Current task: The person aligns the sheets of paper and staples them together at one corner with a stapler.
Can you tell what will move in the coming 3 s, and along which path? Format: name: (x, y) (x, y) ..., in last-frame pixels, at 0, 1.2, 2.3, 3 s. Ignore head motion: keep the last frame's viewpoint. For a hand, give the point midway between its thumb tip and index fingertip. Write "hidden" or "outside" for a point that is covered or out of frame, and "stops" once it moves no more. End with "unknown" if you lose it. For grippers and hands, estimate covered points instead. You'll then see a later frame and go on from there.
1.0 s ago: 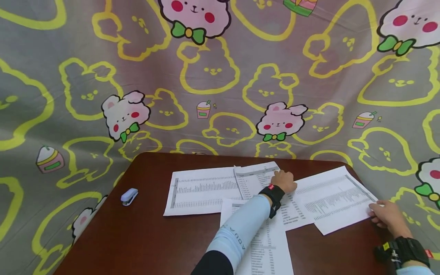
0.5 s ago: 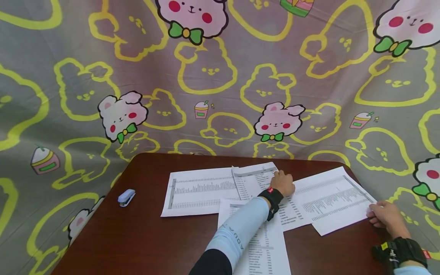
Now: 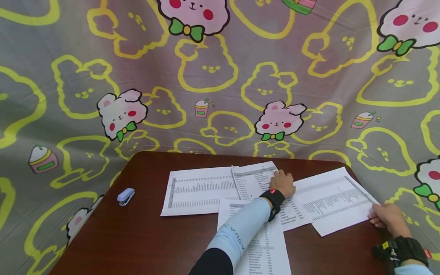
printed sheet with dense narrow table: (333, 200) (337, 202) (348, 209) (342, 197)
printed sheet with bold text list: (268, 191) (268, 191) (275, 199) (265, 203)
left hand: (280, 181) (279, 185) (288, 188) (276, 189)
right hand: (360, 207) (366, 207) (375, 201) (369, 193)

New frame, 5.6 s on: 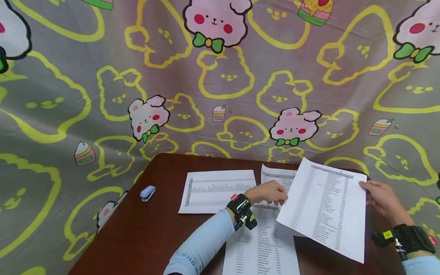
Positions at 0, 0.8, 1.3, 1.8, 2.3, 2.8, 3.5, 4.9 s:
printed sheet with dense narrow table: (326, 207) (313, 210) (304, 211) (299, 210) (294, 213) (288, 217) (278, 229) (267, 243)
left hand: (272, 198) (261, 201) (252, 203) (248, 206) (244, 210) (237, 216) (228, 228) (218, 248)

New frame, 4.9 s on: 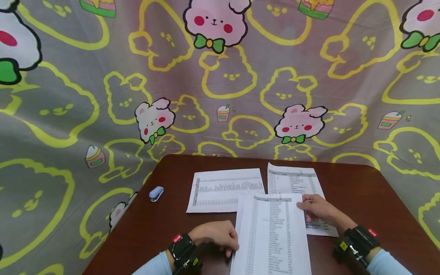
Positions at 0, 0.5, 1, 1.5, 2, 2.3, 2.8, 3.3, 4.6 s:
left hand: (225, 246) (221, 250) (218, 254) (222, 245) (228, 212) (231, 203) (232, 193) (239, 185) (247, 172)
right hand: (285, 202) (280, 204) (280, 206) (279, 205) (286, 198) (290, 195) (297, 190) (301, 183) (299, 182)

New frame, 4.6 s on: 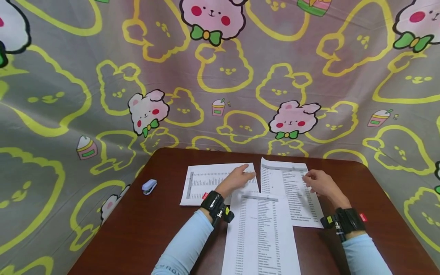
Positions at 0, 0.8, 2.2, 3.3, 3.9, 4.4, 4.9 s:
printed sheet with bold text list: (289, 190) (289, 190) (289, 190) (290, 191) (293, 184) (293, 174) (295, 158)
left hand: (242, 167) (242, 169) (248, 178) (252, 182) (254, 175) (254, 165) (254, 153)
right hand: (291, 177) (298, 180) (302, 185) (301, 186) (304, 177) (307, 167) (309, 155)

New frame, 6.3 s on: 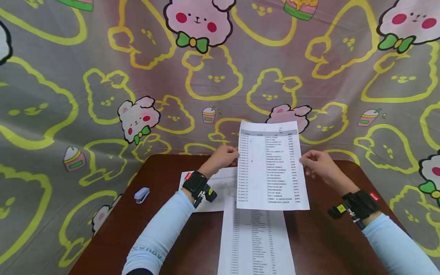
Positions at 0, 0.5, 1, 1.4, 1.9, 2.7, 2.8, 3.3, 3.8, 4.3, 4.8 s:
printed sheet with bold text list: (271, 166) (271, 181) (268, 196) (262, 209) (260, 222) (257, 237) (256, 239) (257, 240) (256, 242) stops
left hand: (229, 156) (226, 171) (221, 186) (218, 196) (216, 207) (214, 220) (214, 221) (214, 225) (213, 227) (211, 225) (209, 216)
right hand: (288, 159) (286, 174) (283, 188) (279, 200) (278, 212) (275, 225) (274, 226) (274, 229) (274, 232) (275, 226) (273, 212)

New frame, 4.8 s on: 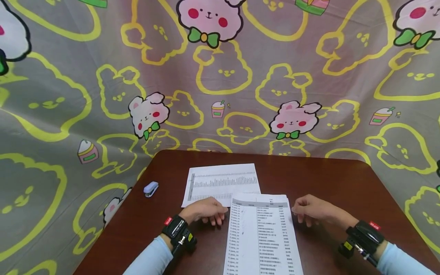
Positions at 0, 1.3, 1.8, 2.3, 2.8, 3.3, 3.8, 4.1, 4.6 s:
left hand: (216, 212) (207, 191) (204, 183) (199, 183) (187, 184) (181, 184) stops
right hand: (281, 209) (266, 193) (259, 185) (259, 181) (258, 179) (256, 179) (253, 178) stops

